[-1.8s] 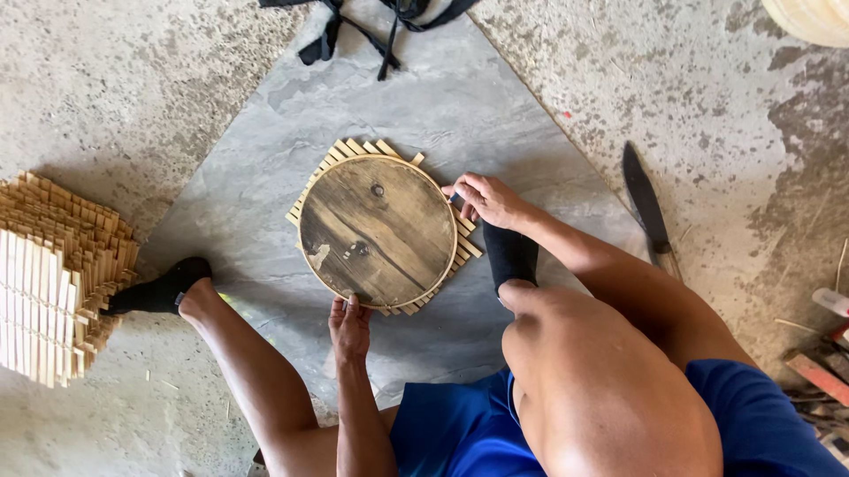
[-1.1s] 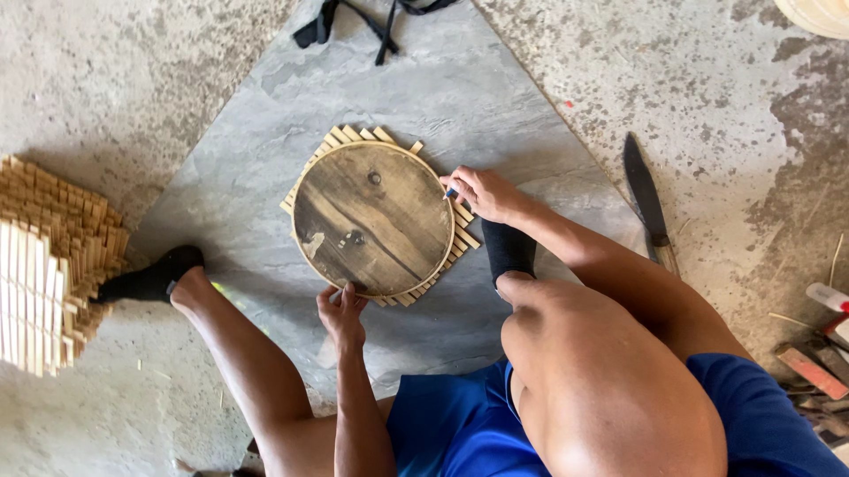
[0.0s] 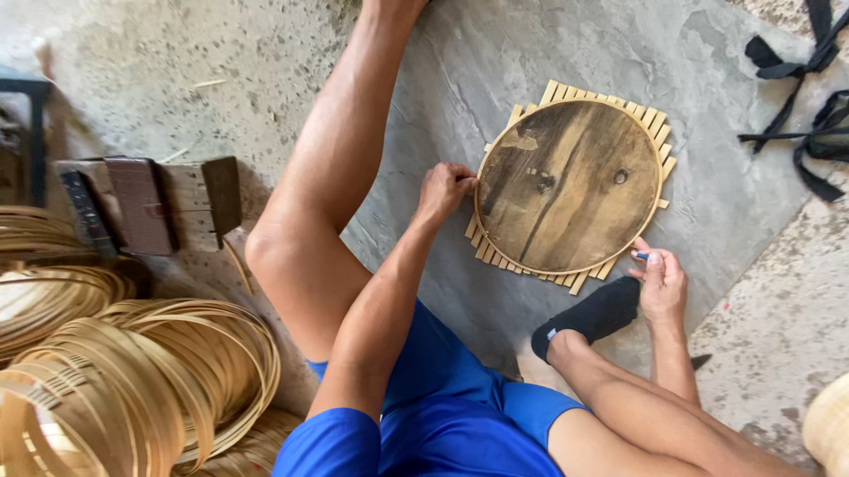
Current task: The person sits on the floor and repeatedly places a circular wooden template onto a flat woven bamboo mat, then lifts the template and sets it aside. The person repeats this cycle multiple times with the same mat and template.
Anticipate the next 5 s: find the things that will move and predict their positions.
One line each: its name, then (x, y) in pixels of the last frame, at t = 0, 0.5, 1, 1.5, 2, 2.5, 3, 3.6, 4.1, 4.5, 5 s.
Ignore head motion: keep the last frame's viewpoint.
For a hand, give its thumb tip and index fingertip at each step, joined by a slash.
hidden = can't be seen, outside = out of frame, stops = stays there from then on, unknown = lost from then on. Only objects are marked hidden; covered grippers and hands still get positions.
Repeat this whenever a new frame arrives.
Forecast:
round wooden template: (568, 186) (566, 186) (568, 181) (571, 183) (574, 200) (579, 205) (576, 203) (574, 175) stops
small blue marking pen: (641, 256) (653, 258) (656, 254) (654, 253) (656, 264) (662, 272) (664, 267) (686, 255) (698, 252) (701, 247) (702, 244)
left hand: (474, 181)/(474, 177) (475, 181)/(476, 178) (475, 177)/(475, 175) (478, 178)/(476, 174) (478, 196)/(473, 190) (474, 196)/(470, 190) (469, 192)/(466, 191) (431, 136)/(440, 152) (437, 138)/(446, 156) stops
right hand: (656, 252)/(642, 253) (666, 255)/(651, 256) (667, 251)/(651, 252) (668, 251)/(650, 251) (671, 265)/(650, 263) (683, 272)/(657, 266) (683, 267)/(661, 263) (703, 257)/(686, 251) (715, 244)/(697, 241) stops

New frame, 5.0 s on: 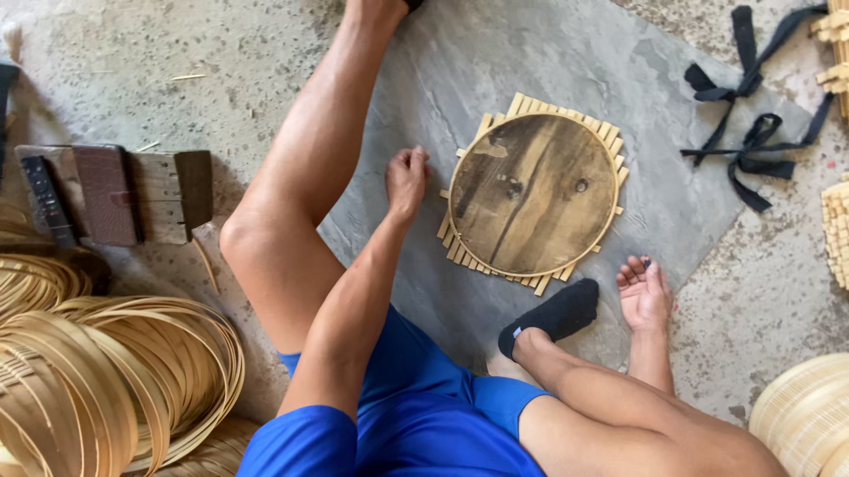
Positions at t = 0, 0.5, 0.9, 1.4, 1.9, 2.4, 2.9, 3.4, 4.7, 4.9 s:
small blue marking pen: (645, 262) (630, 257) (623, 248) (641, 191) hidden hidden hidden (644, 176) hidden hidden
left hand: (422, 152)/(427, 164) (461, 177)/(456, 172) (540, 242)/(557, 172) (540, 211)/(561, 165) (548, 201)/(561, 167) (552, 197)/(568, 157) (548, 202)/(571, 162) (551, 245)/(571, 170) (560, 208)/(584, 165) (562, 200)/(583, 158)
right hand: (656, 259)/(644, 256) (643, 258)/(627, 255) (634, 254)/(623, 249) (658, 201)/(653, 188) (475, 132)/(474, 130) (495, 110)/(486, 114) (561, 105)/(558, 102) (642, 178)/(645, 174) (500, 254)/(501, 242) (461, 218)/(459, 205)

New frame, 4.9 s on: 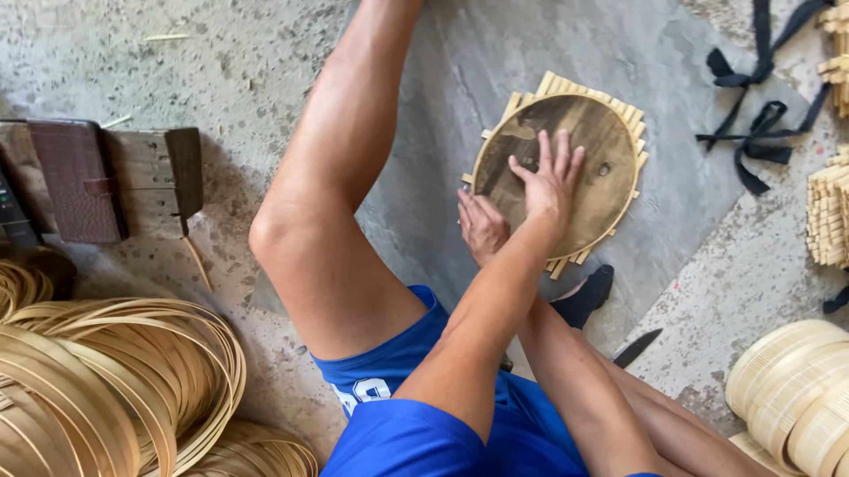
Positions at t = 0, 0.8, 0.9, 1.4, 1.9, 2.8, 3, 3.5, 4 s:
round wooden template: (554, 176) (554, 176) (554, 176) (554, 176) (554, 176) (627, 208) (682, 185) outside outside
woven bamboo slat mat: (554, 174) (554, 174) (554, 174) (554, 174) (554, 174) (554, 174) (554, 174) (554, 174) (574, 175)
small blue marking pen: hidden hidden hidden (505, 266) (580, 267) (622, 233) (665, 214) (634, 230) (624, 212)
left hand: (558, 188)/(582, 146) (558, 192)/(582, 149) (554, 190)/(580, 149) (552, 224)/(581, 149) (551, 232)/(585, 155) (495, 178)/(482, 172) (517, 131)/(514, 134) (504, 27)/(501, 46) (504, 150)/(502, 151)
right hand: (461, 206)/(459, 193) (467, 214)/(467, 211) (470, 224)/(470, 219) (513, 281)/(503, 267) (591, 280)/(582, 273) (635, 233)/(620, 233) (676, 219)/(660, 215) (646, 230)/(631, 229) (637, 213)/(621, 212)

